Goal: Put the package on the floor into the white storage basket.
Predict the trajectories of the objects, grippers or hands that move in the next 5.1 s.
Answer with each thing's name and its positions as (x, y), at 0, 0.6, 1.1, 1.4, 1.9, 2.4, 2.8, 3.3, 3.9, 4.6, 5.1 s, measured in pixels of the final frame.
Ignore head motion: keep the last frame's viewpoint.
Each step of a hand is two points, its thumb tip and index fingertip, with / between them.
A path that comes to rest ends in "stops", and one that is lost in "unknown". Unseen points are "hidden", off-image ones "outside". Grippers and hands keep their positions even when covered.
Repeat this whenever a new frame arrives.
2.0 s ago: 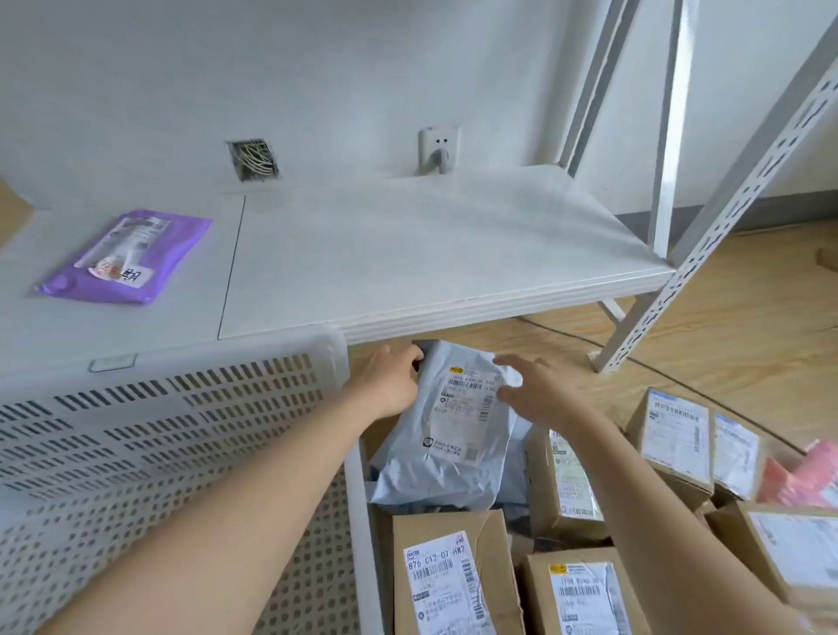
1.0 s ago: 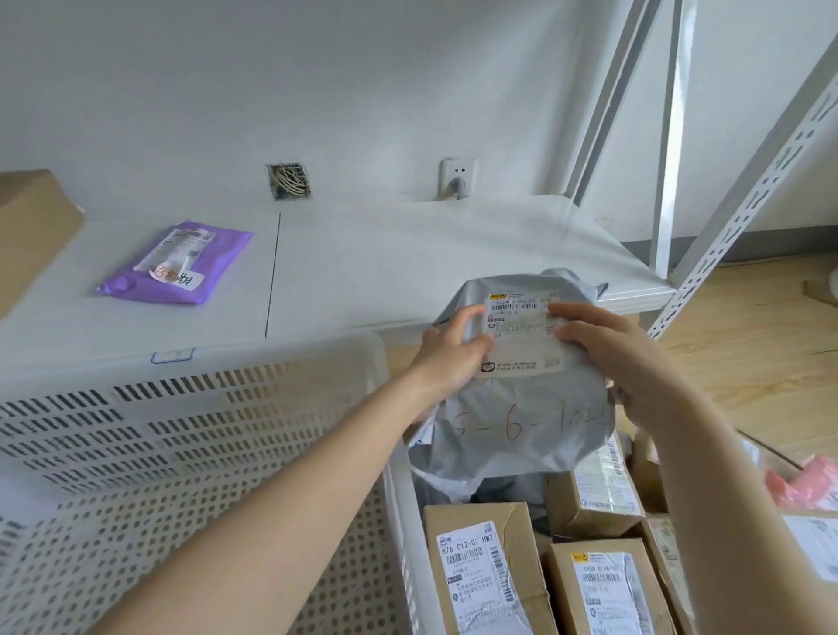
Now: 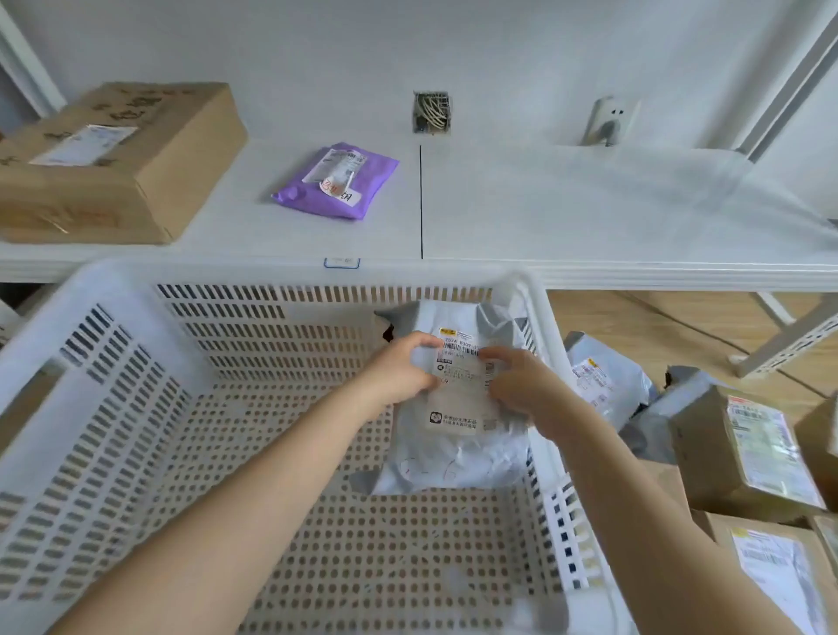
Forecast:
gray plastic mailer bag: (452, 399) (459, 431) (459, 433) (461, 491) stops
cardboard box with wrinkled white label: (665, 487) (665, 487) (665, 487) (665, 487) (665, 487) (665, 487) (667, 562) (750, 434) (629, 311) (471, 383) (468, 394)
left hand: (441, 382)/(445, 342) (425, 426)/(440, 383) (426, 399)/(429, 371) (468, 349)/(470, 318) (647, 409)/(655, 386) (623, 469)/(582, 416) (631, 502)/(599, 429) (691, 373)/(696, 311) (582, 262)/(592, 206) (444, 375)/(434, 323) (443, 378)/(430, 342)
right hand: (497, 382)/(473, 349) (479, 412)/(475, 393) (485, 393)/(477, 365) (581, 339)/(549, 306) (711, 470)/(676, 426) (686, 531)/(658, 464) (698, 531)/(697, 462) (816, 422)/(831, 392) (694, 298)/(691, 243) (511, 375)/(493, 332) (504, 395)/(495, 382)

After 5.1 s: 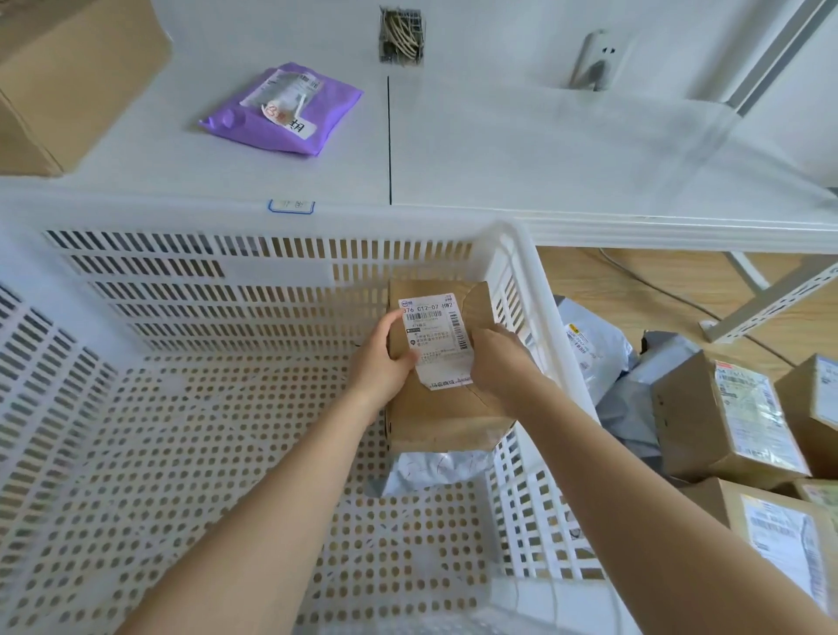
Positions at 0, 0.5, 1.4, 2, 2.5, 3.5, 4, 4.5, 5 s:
gray plastic mailer bag: (589, 347) (589, 347) (580, 375) (605, 362) (701, 345) (451, 209) (264, 323) (298, 384) (311, 401)
left hand: (416, 346)/(401, 305) (443, 315)/(438, 270) (613, 304)/(616, 304) (625, 300)/(624, 287) (667, 257)/(668, 216) (402, 142)/(425, 63) (256, 305)/(259, 241) (273, 386)/(290, 324) (292, 391)/(305, 337)
right hand: (485, 364)/(475, 350) (577, 317)/(546, 278) (588, 390)/(592, 363) (626, 367)/(638, 339) (790, 316)/(837, 280) (512, 182)/(510, 107) (327, 314)/(298, 257) (328, 368)/(331, 351) (334, 401)/(336, 382)

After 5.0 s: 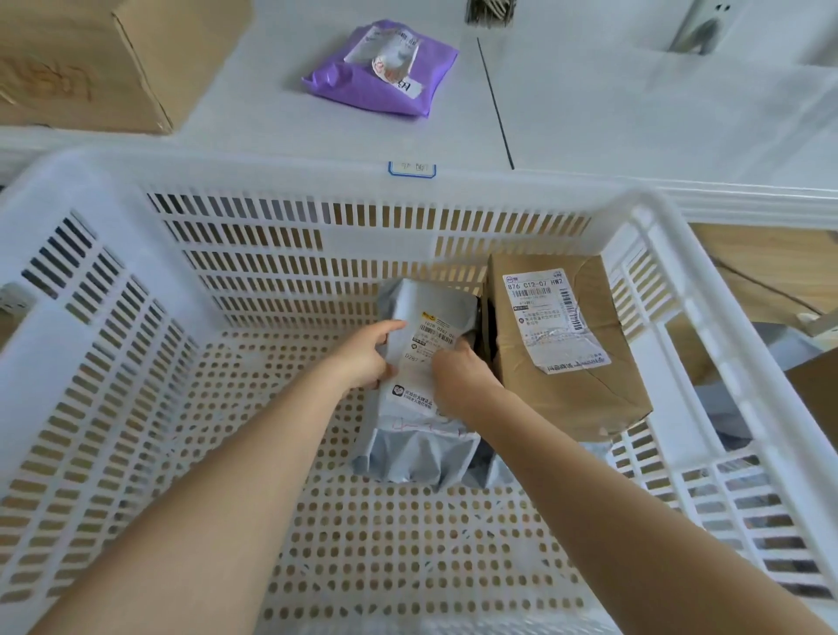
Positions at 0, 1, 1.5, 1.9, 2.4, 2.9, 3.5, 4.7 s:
gray plastic mailer bag: (419, 382) (455, 452) stops
cardboard box with yellow-tagged label and red writing: (808, 528) (808, 528) (808, 528) (808, 528) (751, 545) (726, 539) outside (633, 232)
left hand: (391, 371)/(400, 315) (560, 288)/(559, 257) outside (782, 415)/(756, 411) (689, 488)/(637, 429) (670, 490)/(623, 460) (805, 421)/(772, 363) (605, 157)/(578, 87)
right hand: (444, 383)/(439, 363) (741, 322)/(676, 294) outside (792, 521)/(774, 476) (790, 534)/(775, 490) (782, 534)/(775, 472) outside (768, 206)/(750, 146)

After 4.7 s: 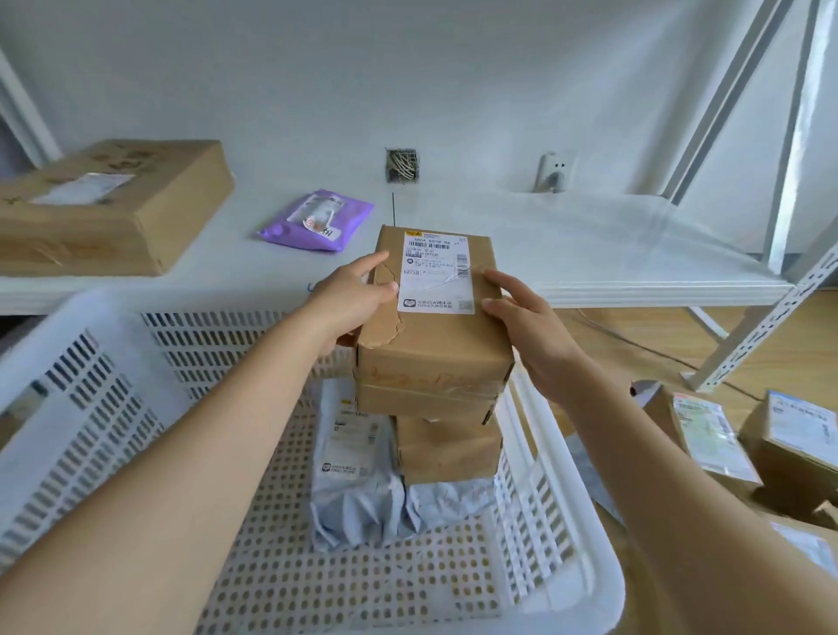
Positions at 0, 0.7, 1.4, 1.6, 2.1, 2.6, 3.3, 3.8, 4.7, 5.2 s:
cardboard box with yellow-tagged label and red writing: (432, 321) (327, 374) (352, 403) (348, 403) (334, 385) stops
cardboard box with yellow-tagged label: (799, 543) (799, 543) (799, 543) (799, 543) (799, 543) (799, 543) outside (825, 593) (671, 390) (463, 500)
left hand: (396, 283)/(387, 246) (293, 342)/(286, 305) (320, 387)/(310, 355) (319, 388)/(306, 354) (439, 334)/(432, 306) (657, 381)/(641, 349) (773, 580)/(744, 513) (761, 564)/(736, 491) (610, 347)/(603, 278) (441, 468)/(445, 398)
right hand: (483, 303)/(477, 272) (365, 352)/(365, 326) (382, 393)/(384, 363) (388, 395)/(388, 364) (542, 353)/(527, 344) (772, 434)/(744, 416) outside/(820, 545) outside (671, 364)/(683, 308) (494, 463)/(468, 403)

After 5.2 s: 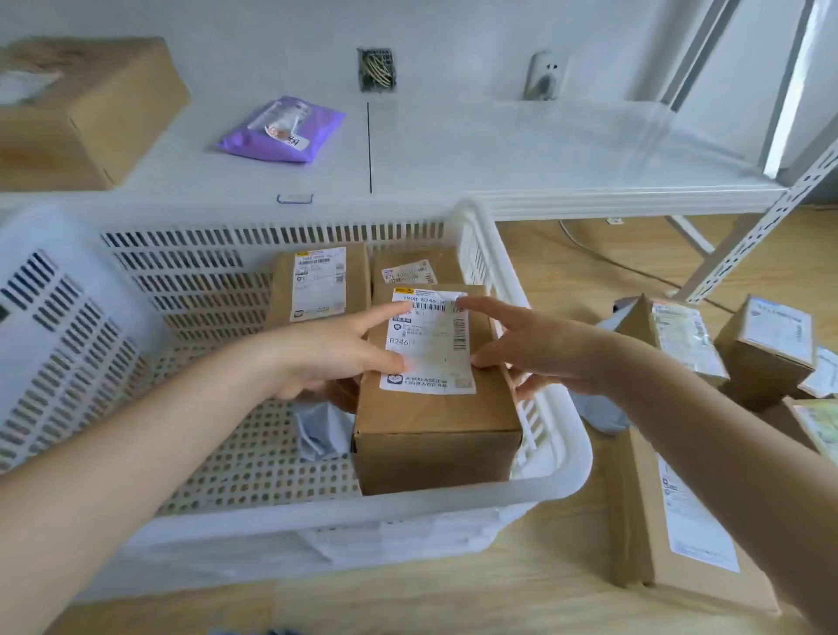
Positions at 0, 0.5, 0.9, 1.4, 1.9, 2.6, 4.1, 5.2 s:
cardboard box with yellow-tagged label: (435, 386) (435, 427) (440, 451) (433, 457) (430, 443) stops
cardboard box with blue-striped label: (687, 524) (687, 524) (687, 524) (687, 524) (687, 524) (687, 524) (681, 498) (635, 214)
left hand: (415, 362)/(419, 298) (412, 443)/(421, 377) (399, 464)/(419, 401) (390, 459)/(420, 417) (397, 331)/(389, 334) (592, 279)/(588, 260) (658, 482)/(640, 428) (566, 165)/(566, 115)
right hand: (470, 357)/(444, 303) (477, 425)/(444, 363) (483, 436)/(455, 413) (478, 440)/(466, 436) (480, 297)/(458, 290) (743, 296)/(699, 283) (709, 496)/(695, 453) (691, 183)/(683, 128)

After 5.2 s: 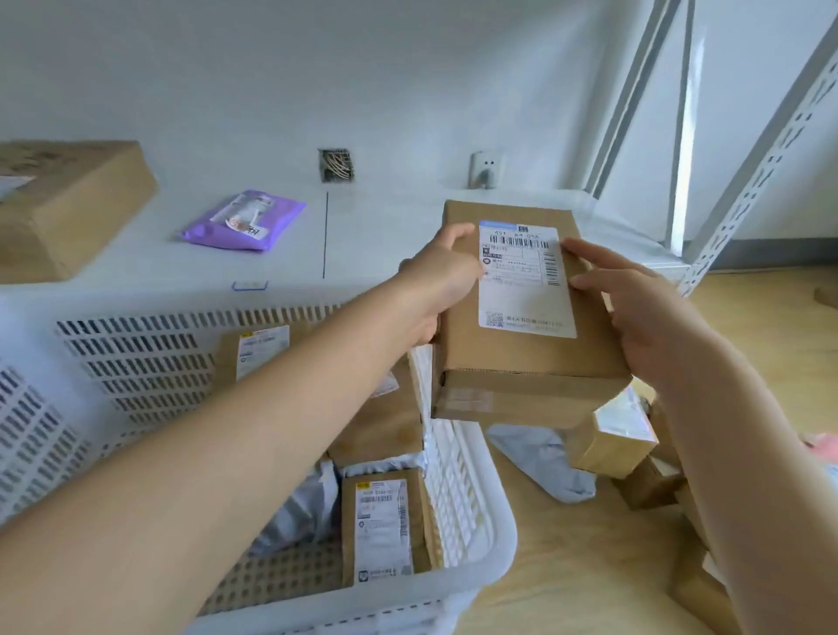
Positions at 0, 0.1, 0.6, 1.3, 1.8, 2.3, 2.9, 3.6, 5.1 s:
cardboard box with blue-striped label: (524, 312) (459, 296) (161, 339) (133, 441) (184, 452) (182, 444) (139, 458) hidden hidden
small taped cardboard box with red-marked label: (613, 432) (613, 432) (613, 432) (613, 432) (613, 432) (613, 432) (613, 432) (613, 432) (550, 316)
left hand: (473, 267)/(472, 225) (411, 253)/(412, 212) (124, 293)/(134, 263) (128, 418)/(129, 384) (171, 445)/(172, 415) (149, 435)/(161, 414) (178, 356)/(173, 371) (488, 288)/(492, 278) (531, 286)/(531, 255)
right hand: (571, 283)/(557, 241) (503, 273)/(490, 233) (211, 311)/(212, 276) (151, 423)/(167, 395) (175, 484)/(195, 441) (169, 520)/(169, 490) (206, 448)/(217, 445) (588, 361)/(575, 347) (586, 294)/(580, 266)

